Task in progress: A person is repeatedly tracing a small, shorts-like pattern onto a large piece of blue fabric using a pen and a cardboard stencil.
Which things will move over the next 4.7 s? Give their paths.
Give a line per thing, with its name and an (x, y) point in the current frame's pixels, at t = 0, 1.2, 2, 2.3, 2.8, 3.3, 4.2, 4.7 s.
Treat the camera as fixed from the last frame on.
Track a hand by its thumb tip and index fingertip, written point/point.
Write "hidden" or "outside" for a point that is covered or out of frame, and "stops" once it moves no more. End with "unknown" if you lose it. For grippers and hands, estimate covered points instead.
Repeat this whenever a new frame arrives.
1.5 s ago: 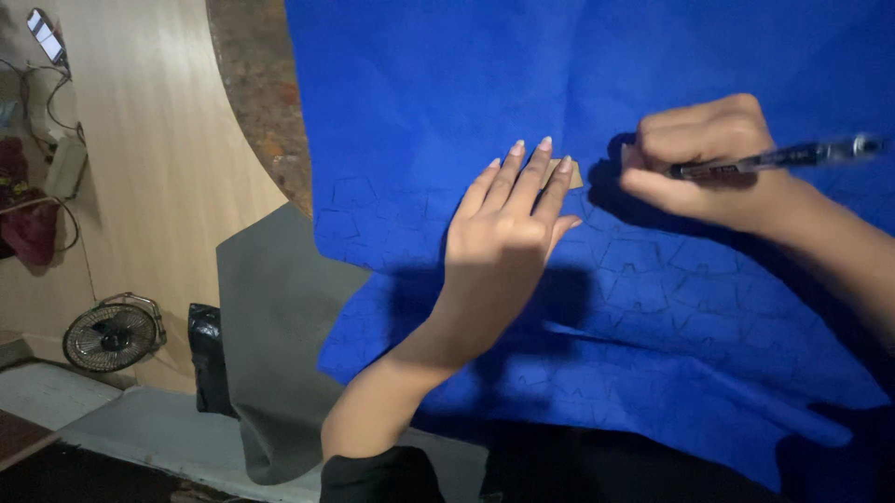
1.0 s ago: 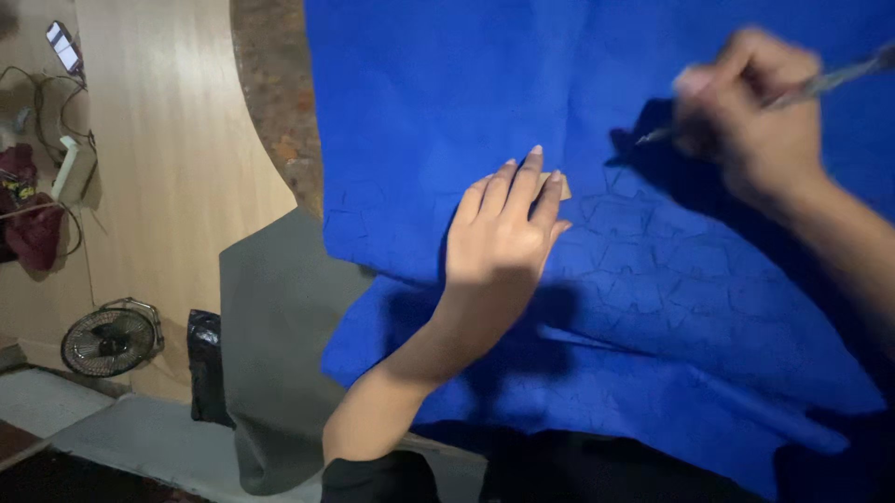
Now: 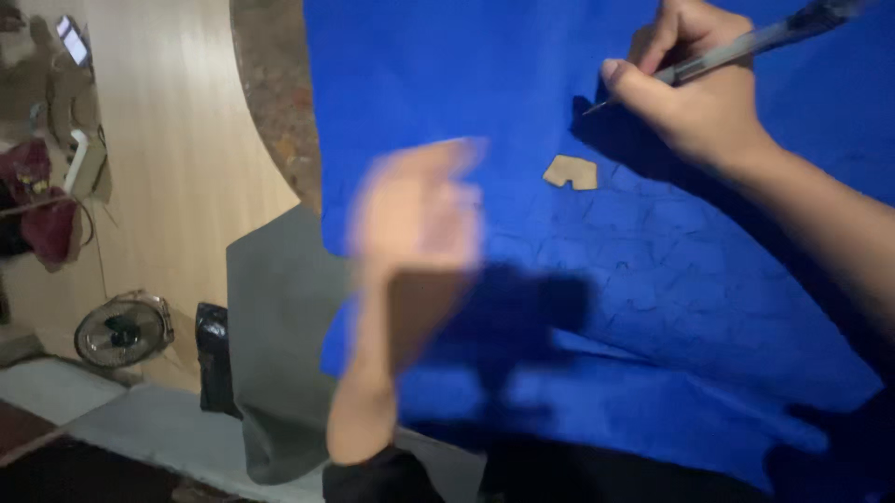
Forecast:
black and clear pen: (727, 53) (722, 51) (728, 42) (711, 66) (669, 112) (674, 95) (650, 132) (642, 128)
left hand: (453, 185)/(476, 150) (554, 259)/(571, 184) (577, 223)/(585, 177) (584, 227)/(586, 176) (580, 226)/(585, 184) (583, 223)/(587, 186) (570, 233)/(583, 224) (583, 233)/(580, 202)
right hand: (606, 58)/(655, 76) (593, 51)/(639, 75) (601, 50)/(650, 71) (575, 108)/(632, 108) (559, 135)/(619, 150) (576, 143)/(634, 151) (560, 157)/(612, 165) (551, 145)/(579, 161)

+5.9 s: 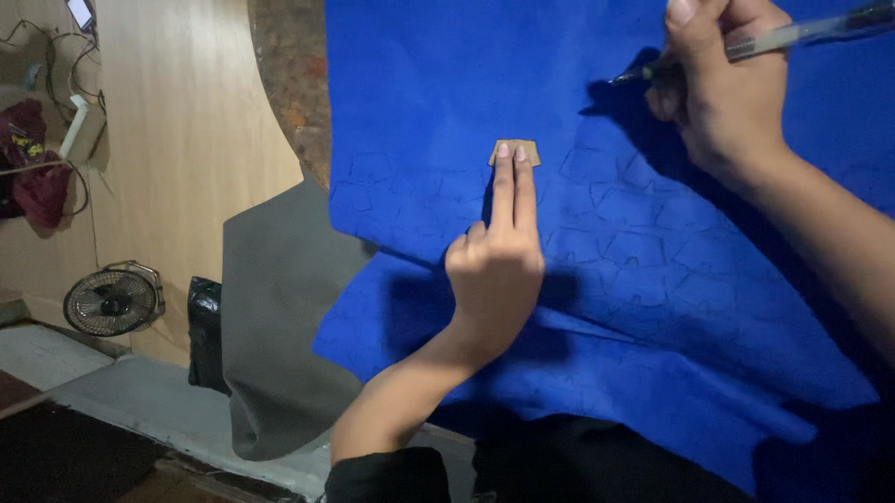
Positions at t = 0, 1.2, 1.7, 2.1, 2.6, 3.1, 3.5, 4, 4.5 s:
black and clear pen: (755, 45) (744, 11) (668, 104) (653, 127) (655, 123) (657, 112) (614, 79) (615, 87) (593, 89)
left hand: (509, 226)/(515, 153) (510, 223)/(536, 164) (520, 204)/(538, 171) (518, 197)/(535, 168) (517, 198)/(536, 169) (509, 209)/(536, 167) (521, 220)/(539, 168) (507, 220)/(534, 159) (515, 221)/(533, 160)
right hand: outside/(690, 49) outside/(667, 31) (550, 127)/(588, 137) (551, 131)/(602, 156) (546, 127)/(604, 151) (548, 118)/(601, 141) (524, 108)/(579, 116) (525, 123)/(575, 132) (507, 122)/(549, 140)

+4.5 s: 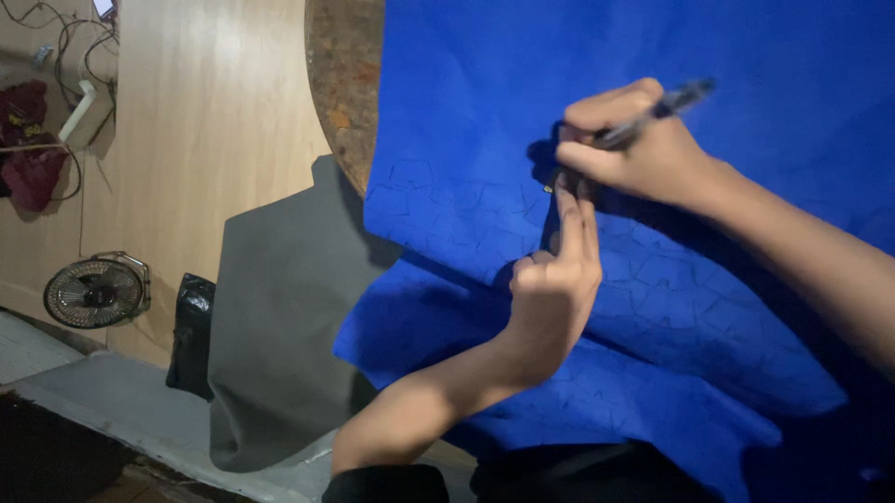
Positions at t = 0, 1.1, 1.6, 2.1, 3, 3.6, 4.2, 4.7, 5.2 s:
black and clear pen: (643, 120) (621, 126) (597, 143) (683, 87) (652, 193) (641, 171) (699, 158) (666, 184) (662, 183)
left hand: (554, 239)/(578, 182) (564, 235)/(570, 241) (569, 237)/(580, 239) (551, 185)/(574, 169) (550, 177)/(537, 123) (543, 164)/(544, 119) (556, 179)/(552, 119) (552, 172)/(558, 132) (541, 163)/(558, 153)
right hand: (555, 144)/(596, 164) (548, 147)/(588, 166) (545, 153)/(585, 164) (665, 50)/(702, 97) (552, 184)/(580, 204) (553, 182)/(591, 192) (595, 156)/(633, 184) (569, 170)/(600, 194) (560, 169)/(595, 194)

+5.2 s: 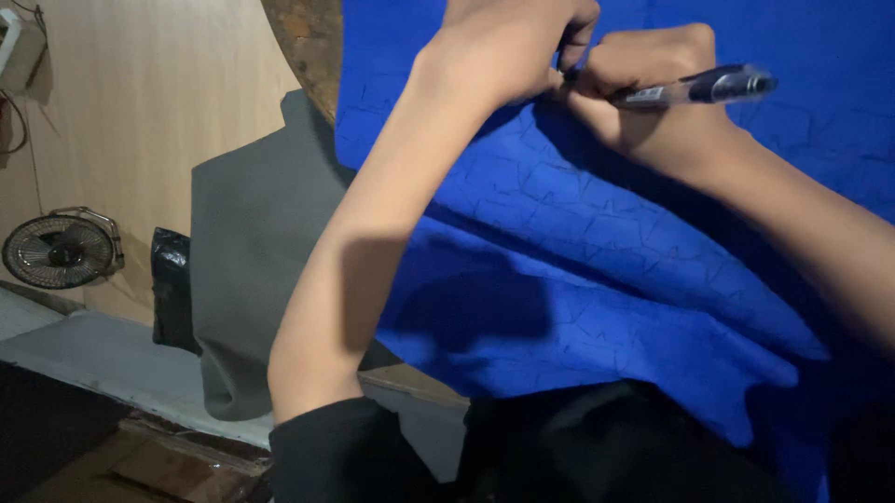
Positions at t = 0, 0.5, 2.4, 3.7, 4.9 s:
black and clear pen: (681, 92) (688, 80) outside outside (780, 33)
small cardboard stencil: hidden hidden (576, 98) (561, 80) (558, 153)
left hand: (538, 78)/(558, 64) (541, 81)/(557, 61) (720, 496)/(668, 479) (624, 169)/(570, 90) (617, 240)/(568, 156)
right hand: (562, 81)/(602, 110) (580, 78)/(616, 108) outside (639, 19)/(708, 40) (626, 77)/(664, 93)

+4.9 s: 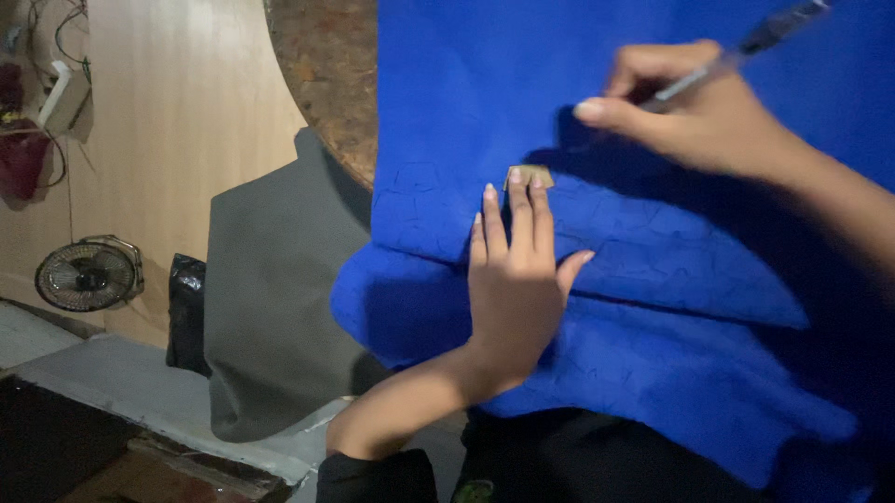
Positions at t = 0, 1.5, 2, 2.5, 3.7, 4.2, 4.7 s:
black and clear pen: (706, 73) (654, 64) (657, 63) (675, 99) (655, 95) (619, 110) (636, 92)
small cardboard stencil: (530, 177) (532, 159) (534, 161) (532, 162) (535, 161) (535, 161) (527, 162)
left hand: (588, 256)/(536, 180) (579, 233)/(509, 153) (594, 252)/(545, 169) (587, 254)/(547, 174) (584, 251)/(543, 175) (590, 249)/(545, 177) (603, 232)/(542, 191)
right hand: (581, 111)/(616, 124) (569, 43)/(595, 90) (569, 45)/(595, 90) (554, 104)/(623, 137) (542, 100)/(600, 129) (519, 117)/(578, 141) (560, 123)/(603, 137)

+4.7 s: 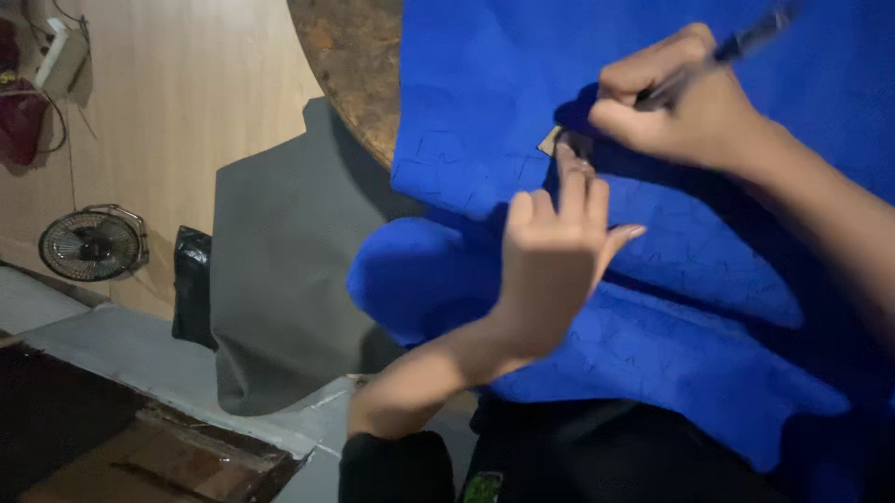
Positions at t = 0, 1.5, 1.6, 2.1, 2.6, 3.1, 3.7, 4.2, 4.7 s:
black and clear pen: (699, 67) (670, 34) (617, 42) (691, 121) (743, 53) (718, 85) (652, 140) (643, 137) (686, 130)
small cardboard stencil: (562, 142) (565, 145) (582, 148) (574, 143) (566, 138) (564, 142) hidden hidden (561, 133)
left hand: (641, 222)/(580, 176) (581, 175)/(591, 188) (542, 151)/(577, 141) (548, 131)/(552, 67) (555, 138)/(561, 102) (547, 141)/(553, 95) (535, 116)/(551, 91) (526, 99)/(551, 97) (547, 134)/(552, 105)
right hand: (605, 101)/(656, 118) (594, 52)/(613, 81) (614, 40)/(633, 77) (562, 121)/(624, 150) outside/(684, 48) (597, 70)/(644, 104) (544, 137)/(592, 154) (545, 129)/(589, 149) (576, 129)/(617, 156)

